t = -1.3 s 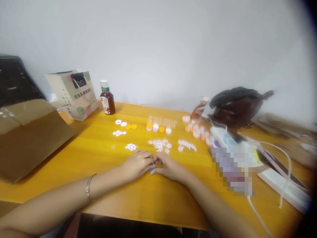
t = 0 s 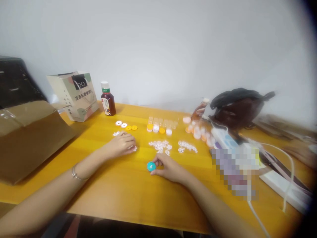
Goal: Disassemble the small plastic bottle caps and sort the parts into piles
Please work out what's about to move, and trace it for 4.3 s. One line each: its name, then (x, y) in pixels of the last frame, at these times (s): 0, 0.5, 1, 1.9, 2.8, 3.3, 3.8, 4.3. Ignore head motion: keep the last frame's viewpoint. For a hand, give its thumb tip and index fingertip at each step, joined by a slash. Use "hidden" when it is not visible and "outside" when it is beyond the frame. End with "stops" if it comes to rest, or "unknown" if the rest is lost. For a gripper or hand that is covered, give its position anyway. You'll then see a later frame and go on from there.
left hand: (136, 148)/(136, 148) (134, 147)/(132, 147) (147, 168)/(148, 164) (149, 165)/(150, 164) (149, 165)/(149, 165) (150, 166)/(148, 165) (127, 150)/(128, 151) (113, 149)/(111, 149)

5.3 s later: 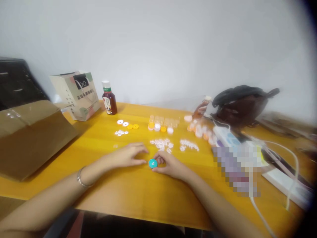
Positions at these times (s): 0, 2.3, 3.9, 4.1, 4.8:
teal plastic disc: (153, 163) (162, 128) (127, 122) stops
small white disc: hidden (154, 165) (154, 165) (154, 165) (136, 144)
white bottle cap: hidden hidden (212, 139) (201, 136) (167, 166)
small clear plastic bottle: hidden hidden hidden (201, 132) (169, 160)
left hand: (145, 161)/(148, 154) (151, 160)/(154, 153) (127, 124)/(125, 126) (139, 137)/(140, 137) (152, 167)/(156, 169)
right hand: (154, 170)/(155, 162) (161, 131)/(162, 128) (212, 136)/(214, 134) (201, 136)/(202, 133) (170, 165)/(167, 161)

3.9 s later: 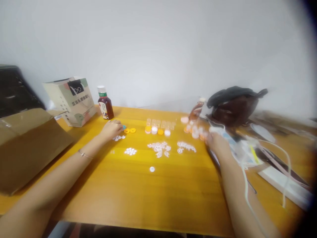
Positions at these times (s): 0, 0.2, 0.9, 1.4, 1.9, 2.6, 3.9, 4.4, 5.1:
small white disc: (152, 169) (152, 169) (133, 149) (122, 137) hidden hidden hidden hidden hidden
white bottle cap: (208, 139) (196, 138) (164, 170) (153, 171) (151, 170) (149, 166) (149, 169) stops
small clear plastic bottle: hidden (197, 133) (167, 164) (154, 168) (154, 166) (149, 164) (149, 168) stops
left hand: (123, 128)/(122, 130) (136, 142)/(137, 142) (149, 172)/(154, 174) (121, 139)/(123, 138) (126, 139)/(127, 136) (150, 175)/(147, 166) (145, 178)/(143, 170) stops
right hand: (207, 137)/(209, 135) (197, 138)/(197, 134) (167, 169)/(164, 165) (154, 175)/(152, 163) (151, 175)/(154, 165) (148, 176)/(153, 162) (143, 171)/(149, 171) (144, 174)/(148, 158) (148, 175)/(148, 157)

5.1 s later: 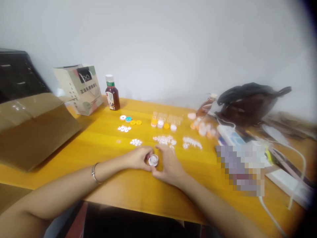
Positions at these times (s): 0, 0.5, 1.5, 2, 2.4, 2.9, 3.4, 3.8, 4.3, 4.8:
small clear plastic bottle: (154, 159) (154, 159) (154, 158) (164, 153) (168, 144) (185, 128) (183, 122) (180, 123) hidden hidden
right hand: (154, 165)/(155, 149) (151, 163)/(154, 152) (150, 162)/(153, 155) (157, 156)/(157, 149) (164, 145)/(168, 139) (184, 126)/(188, 124) (183, 126)/(184, 123) (180, 126)/(183, 121) (160, 126)/(157, 121) (153, 126)/(152, 116)

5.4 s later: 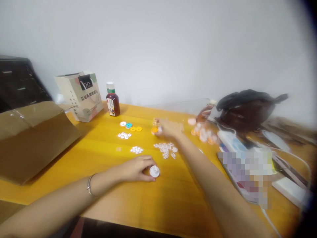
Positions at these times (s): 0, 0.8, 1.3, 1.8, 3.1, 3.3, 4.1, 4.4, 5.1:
white bottle cap: (155, 172) (154, 172) (155, 172) (155, 171) (156, 177) stops
white plastic cap insert: (155, 170) (155, 170) (155, 170) (155, 169) (165, 156) (161, 155) (157, 156) (156, 156) (157, 160)
left hand: (154, 181)/(156, 171) (154, 181)/(156, 171) (154, 181)/(157, 171) (154, 181)/(157, 171) (157, 189)/(155, 173) (155, 164)/(156, 159) (156, 159)/(156, 155) (155, 158)/(155, 154) (154, 163)/(159, 159)
right hand: (157, 133)/(155, 121) (163, 134)/(158, 126) (169, 136)/(164, 129) (174, 137)/(170, 131) (162, 157)/(161, 151) (160, 157)/(163, 155) (158, 158)/(156, 160) (157, 157)/(156, 160) (157, 158)/(153, 159)

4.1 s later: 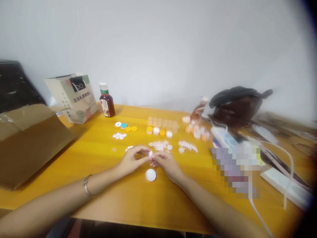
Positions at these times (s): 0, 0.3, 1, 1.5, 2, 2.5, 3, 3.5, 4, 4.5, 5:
left hand: (150, 157)/(150, 153) (149, 156)/(149, 152) (148, 161)/(153, 157) (149, 162)/(153, 158) (147, 160)/(151, 154) (144, 155)/(147, 149) (147, 152)/(151, 147) (149, 157)/(149, 150) (149, 156)/(149, 161) stops
right hand: (151, 155)/(150, 158) (151, 155)/(150, 158) (151, 156)/(147, 157) (153, 158)/(150, 161) (152, 154)/(154, 154) (163, 144)/(163, 146) (161, 144)/(160, 144) (150, 158)/(151, 157) (150, 158)/(150, 158) (152, 155)/(153, 158) (154, 153)/(153, 155)

